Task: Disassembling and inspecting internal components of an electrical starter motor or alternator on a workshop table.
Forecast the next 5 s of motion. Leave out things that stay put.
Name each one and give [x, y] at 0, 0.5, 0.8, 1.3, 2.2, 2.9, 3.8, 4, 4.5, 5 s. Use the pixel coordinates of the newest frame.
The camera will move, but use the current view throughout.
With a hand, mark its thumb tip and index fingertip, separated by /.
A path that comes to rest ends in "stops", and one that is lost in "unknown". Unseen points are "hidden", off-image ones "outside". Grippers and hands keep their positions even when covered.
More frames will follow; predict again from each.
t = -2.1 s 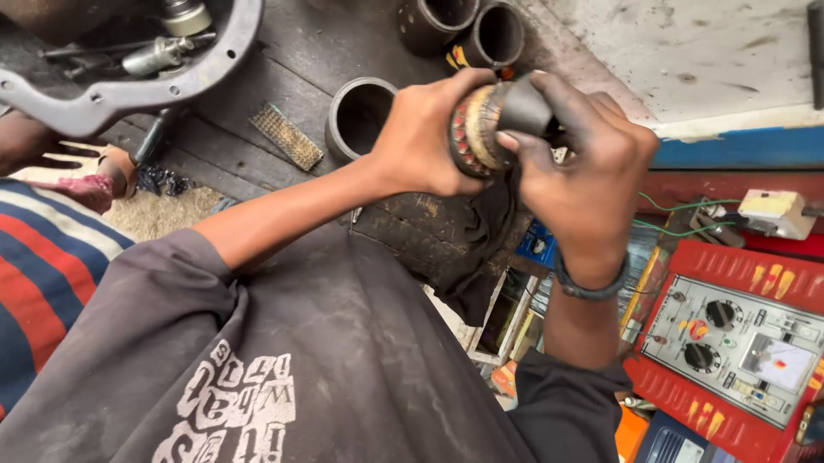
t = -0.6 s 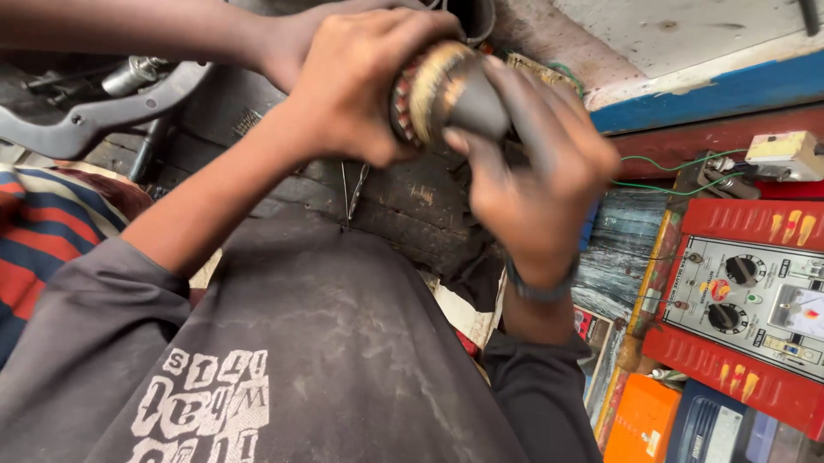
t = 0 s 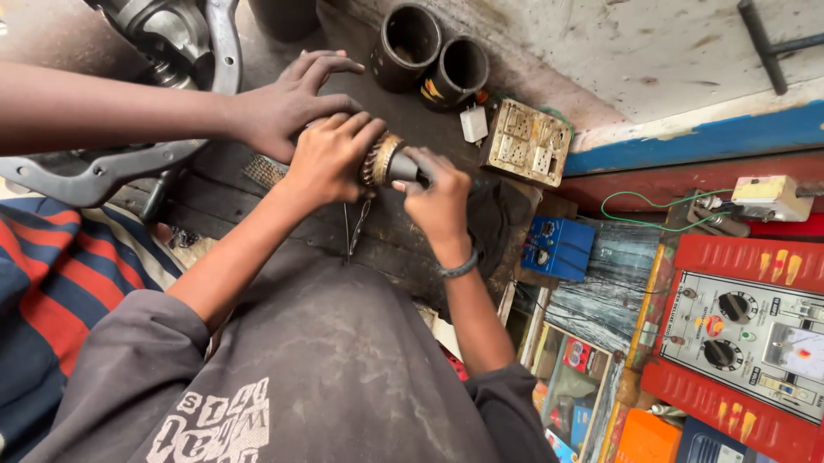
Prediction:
motor armature with shaft and copper windings: [360, 156] [368, 146] [362, 153] [365, 152] [376, 156] [377, 160] [365, 153] [362, 154] [362, 164] [352, 159]
curled strip of dark sandpaper: [404, 166] [448, 181] [434, 167] [412, 167] hidden hidden hidden hidden hidden [397, 179]
left hand: [368, 187]/[380, 120] [351, 175]/[387, 110] [347, 181]/[377, 131] [353, 178]/[383, 125] [362, 173]/[383, 137] [362, 172]/[388, 132] [355, 174]/[381, 139] [351, 171]/[376, 139] [351, 185]/[394, 133] [366, 149]/[376, 91]
right hand: [402, 181]/[409, 147] [432, 184]/[445, 159] [415, 176]/[438, 147] [404, 181]/[412, 152] [417, 186]/[422, 172] [406, 206]/[410, 197] [402, 205]/[411, 196] [398, 184]/[405, 165] [390, 193]/[400, 184] [387, 200]/[401, 183]

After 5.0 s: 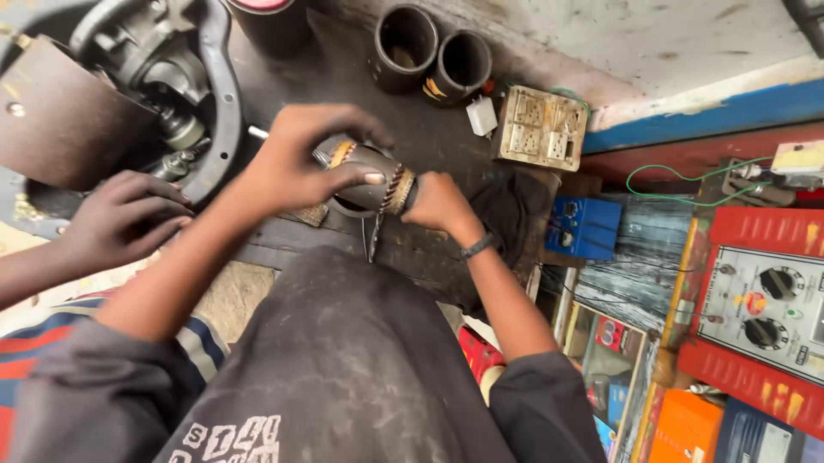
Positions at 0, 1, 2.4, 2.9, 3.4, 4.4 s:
motor armature with shaft and copper windings: [366, 177] [373, 165] [374, 176] [375, 178] [380, 170] [383, 175]
left hand: [378, 188]/[384, 128] [334, 213]/[356, 210] [368, 215]/[396, 147] [373, 219]/[395, 150] [378, 216]/[399, 144] [383, 214]/[401, 148]
right hand: [403, 216]/[416, 197] [397, 196]/[417, 186] [423, 206]/[429, 193] [416, 204]/[423, 188] [419, 213]/[427, 203] [422, 200]/[428, 183]

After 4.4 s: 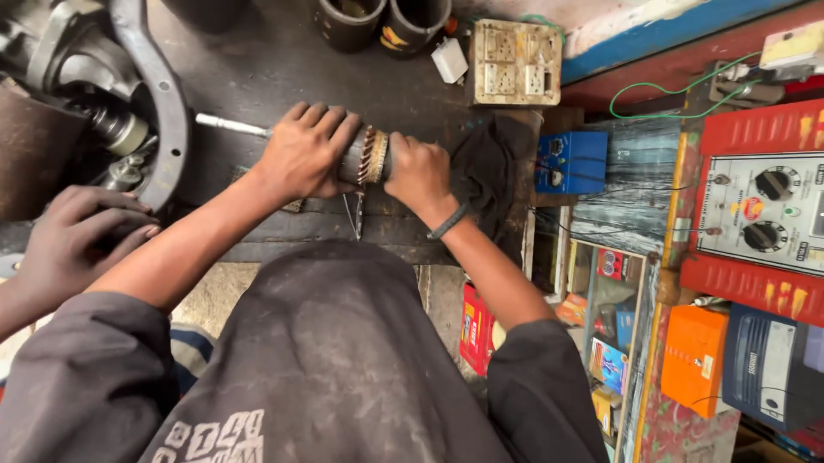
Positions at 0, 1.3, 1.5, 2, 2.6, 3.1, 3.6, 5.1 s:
curled strip of dark sandpaper: [388, 158] [454, 150] [434, 174] [409, 199] [398, 181] [399, 172] [402, 174] [397, 166]
left hand: [354, 192]/[353, 117] [353, 200]/[365, 128] [357, 195]/[368, 124] [349, 213]/[349, 161] [375, 170]/[362, 128] [375, 116]/[340, 138] [360, 156]/[350, 127] [364, 143]/[357, 116]
right hand: [394, 167]/[396, 147] [434, 158]/[448, 130] [429, 168]/[433, 159] [407, 192]/[402, 182] [387, 193]/[416, 153] [393, 188]/[397, 146] [390, 192]/[389, 155] [398, 196]/[398, 196]

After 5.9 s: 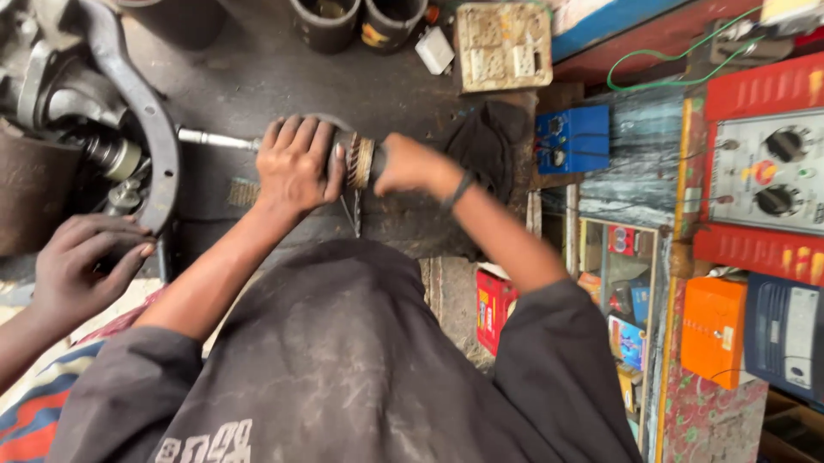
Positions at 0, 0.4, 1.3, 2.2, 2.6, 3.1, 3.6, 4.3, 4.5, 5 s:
motor armature with shaft and copper windings: [332, 158] [327, 157] [325, 163] [326, 168] [323, 160] [320, 163] [314, 166] [303, 167] stops
curled strip of dark sandpaper: [379, 165] [371, 162] [376, 160] [375, 170] [374, 159] [369, 161] [361, 170] [352, 155] stops
left hand: [337, 149]/[327, 124] [334, 145]/[324, 121] [324, 126]/[309, 139] [339, 140]/[319, 142] [339, 136]/[316, 143] [329, 139]/[313, 144] [335, 173]/[308, 130] [308, 145]/[294, 151] [305, 146]/[290, 137] [306, 145]/[289, 135]
right hand: [382, 187]/[391, 169] [381, 176]/[381, 149] [381, 186]/[379, 175] [374, 194]/[382, 182] [381, 191]/[379, 179] [382, 175]/[380, 159] [363, 184]/[364, 158] [365, 176]/[368, 157] [369, 165]/[369, 148] [363, 183]/[373, 171]

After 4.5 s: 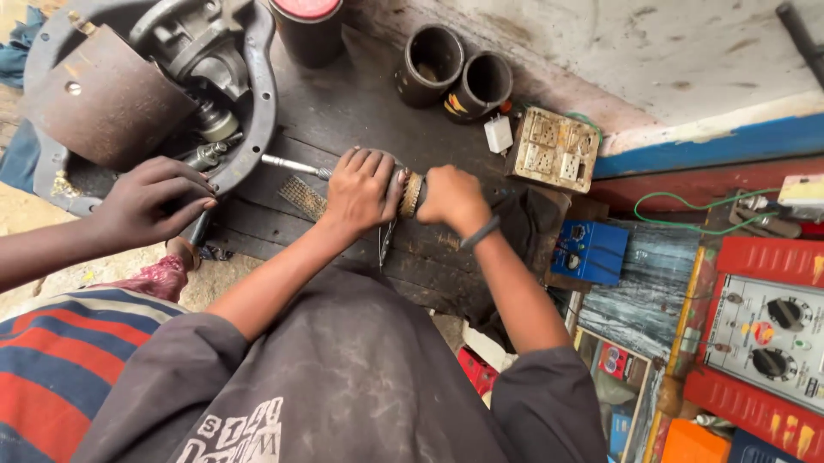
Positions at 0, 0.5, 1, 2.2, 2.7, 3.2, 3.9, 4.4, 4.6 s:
curled strip of dark sandpaper: [424, 195] [423, 198] [424, 196] [431, 194] [429, 195] [421, 205] [447, 252] [448, 243] [447, 241]
right hand: [432, 209]/[437, 195] [422, 221]/[433, 215] [428, 207]/[432, 192] [424, 217]/[430, 203] [432, 206]/[435, 187] [420, 219]/[427, 197] [425, 261]/[439, 244] [419, 251]/[450, 221] [432, 251]/[444, 224]

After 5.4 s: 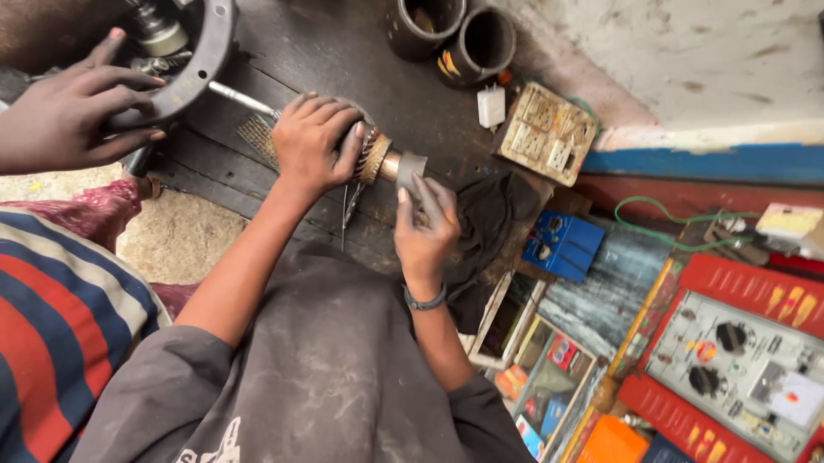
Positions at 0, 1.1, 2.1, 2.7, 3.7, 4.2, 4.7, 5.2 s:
motor armature with shaft and copper windings: [342, 143] [332, 138] [338, 140] [348, 148] [350, 148] [351, 147] [356, 145] [358, 149]
curled strip of dark sandpaper: [411, 171] [315, 134] hidden [438, 186] stops
thin flat metal blade: [353, 206] [353, 206] [353, 206] [353, 206] [353, 212] [432, 226] [401, 203] [352, 249]
left hand: [359, 127]/[354, 114] [353, 124]/[346, 109] [357, 132]/[349, 112] [361, 132]/[361, 119] [363, 133]/[366, 120] [366, 133]/[365, 120] [368, 136]/[367, 119] [375, 139]/[374, 120]
right hand: [404, 191]/[417, 173] [394, 189]/[401, 150] [407, 188]/[410, 172] [419, 209]/[436, 193] [347, 204]/[363, 221] [406, 262]/[431, 235] [373, 259]/[394, 224] [347, 292]/[357, 263]

